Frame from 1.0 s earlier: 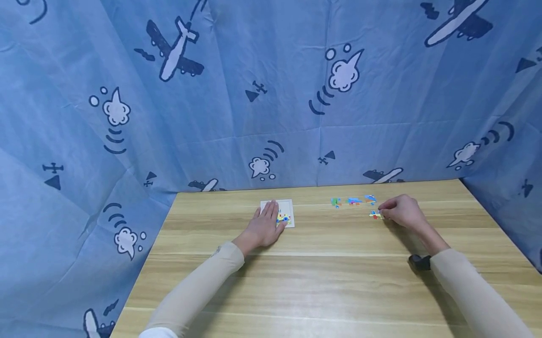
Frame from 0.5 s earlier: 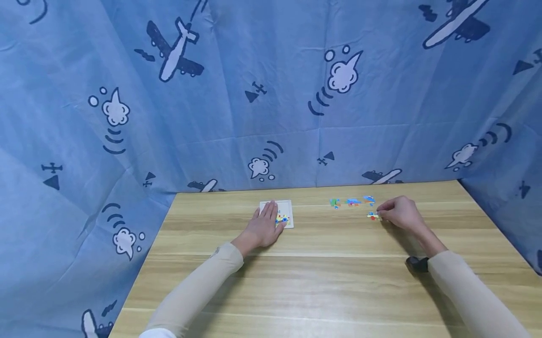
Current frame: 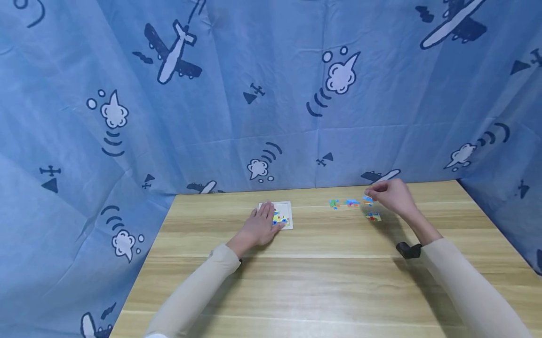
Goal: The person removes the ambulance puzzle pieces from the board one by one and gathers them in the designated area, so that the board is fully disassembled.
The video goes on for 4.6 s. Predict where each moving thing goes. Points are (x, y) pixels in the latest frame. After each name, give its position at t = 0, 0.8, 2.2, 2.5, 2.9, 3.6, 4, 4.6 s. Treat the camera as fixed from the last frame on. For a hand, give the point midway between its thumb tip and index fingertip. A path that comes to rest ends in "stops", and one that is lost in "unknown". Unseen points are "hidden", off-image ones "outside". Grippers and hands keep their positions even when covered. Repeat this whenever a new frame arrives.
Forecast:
yellow puzzle piece with window and siren: (276, 214) (276, 214) (275, 214) (275, 214) (275, 214) (273, 209) (284, 204) (303, 199)
right hand: (375, 192) (314, 195) (284, 214) (284, 214) (287, 210) (286, 203) (294, 198) (316, 193)

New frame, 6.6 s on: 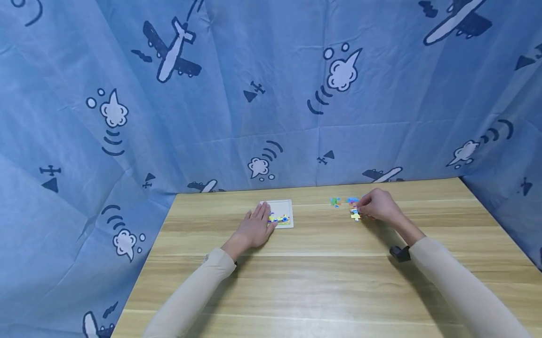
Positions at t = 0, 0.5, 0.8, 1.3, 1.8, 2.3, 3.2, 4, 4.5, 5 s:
right hand: (366, 210) (368, 211) (371, 212) (359, 199) (322, 196) (287, 205) (279, 214) (279, 213) (278, 210) (282, 200)

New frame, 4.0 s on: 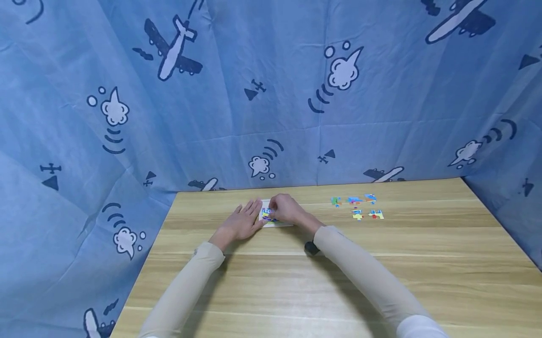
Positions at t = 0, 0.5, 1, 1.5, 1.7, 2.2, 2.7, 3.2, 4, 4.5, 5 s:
puzzle piece with blue windshield: (267, 212) (266, 212) (271, 202) (300, 190) (316, 190) (338, 205) (342, 211) stops
right hand: (280, 212) (278, 209) (282, 199) (312, 186) (328, 188) (352, 203) (356, 209) (353, 211) (354, 210) (345, 201) (311, 208)

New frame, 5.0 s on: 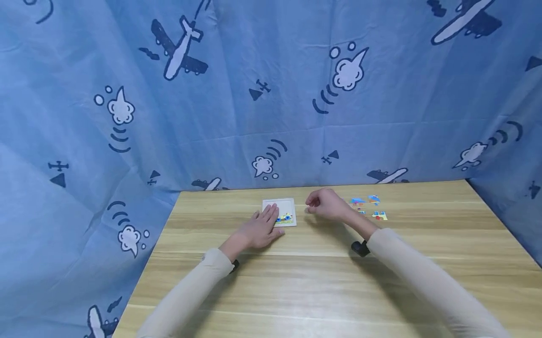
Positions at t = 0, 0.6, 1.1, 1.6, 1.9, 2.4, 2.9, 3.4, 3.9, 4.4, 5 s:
corner puzzle piece with blue wheel: (289, 219) (289, 219) (289, 219) (289, 218) (289, 219) (289, 220) (289, 218) (288, 218) (288, 218) (289, 214) (297, 207)
right hand: (314, 209) (297, 215) (296, 217) (296, 217) (296, 218) (296, 218) (296, 217) (298, 214) (302, 219) (302, 213) (310, 208)

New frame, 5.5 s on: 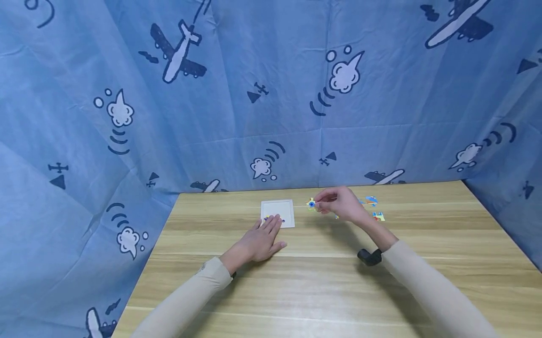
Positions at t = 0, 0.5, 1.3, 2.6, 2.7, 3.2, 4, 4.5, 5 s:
corner puzzle piece with blue wheel: (312, 204) (335, 203) (377, 216) (383, 229) stops
right hand: (324, 204) (349, 202) (388, 213) (396, 229) (396, 229) (396, 229) (366, 198) (323, 196) (295, 210)

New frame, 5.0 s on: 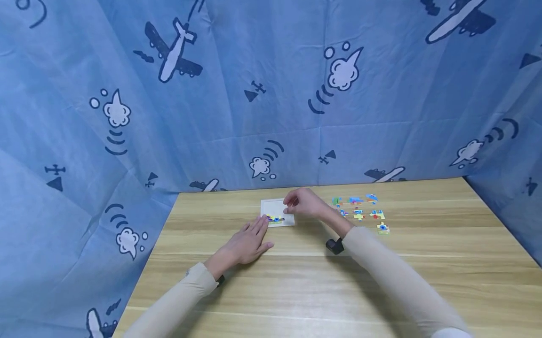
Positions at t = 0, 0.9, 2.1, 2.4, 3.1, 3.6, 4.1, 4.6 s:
yellow and blue edge puzzle piece: (277, 221) (277, 221) (275, 219) (276, 217) (276, 216) (273, 216) (285, 214) (311, 210)
right hand: (294, 209) (285, 220) (286, 219) (288, 217) (291, 215) (293, 212) (305, 208) (331, 206)

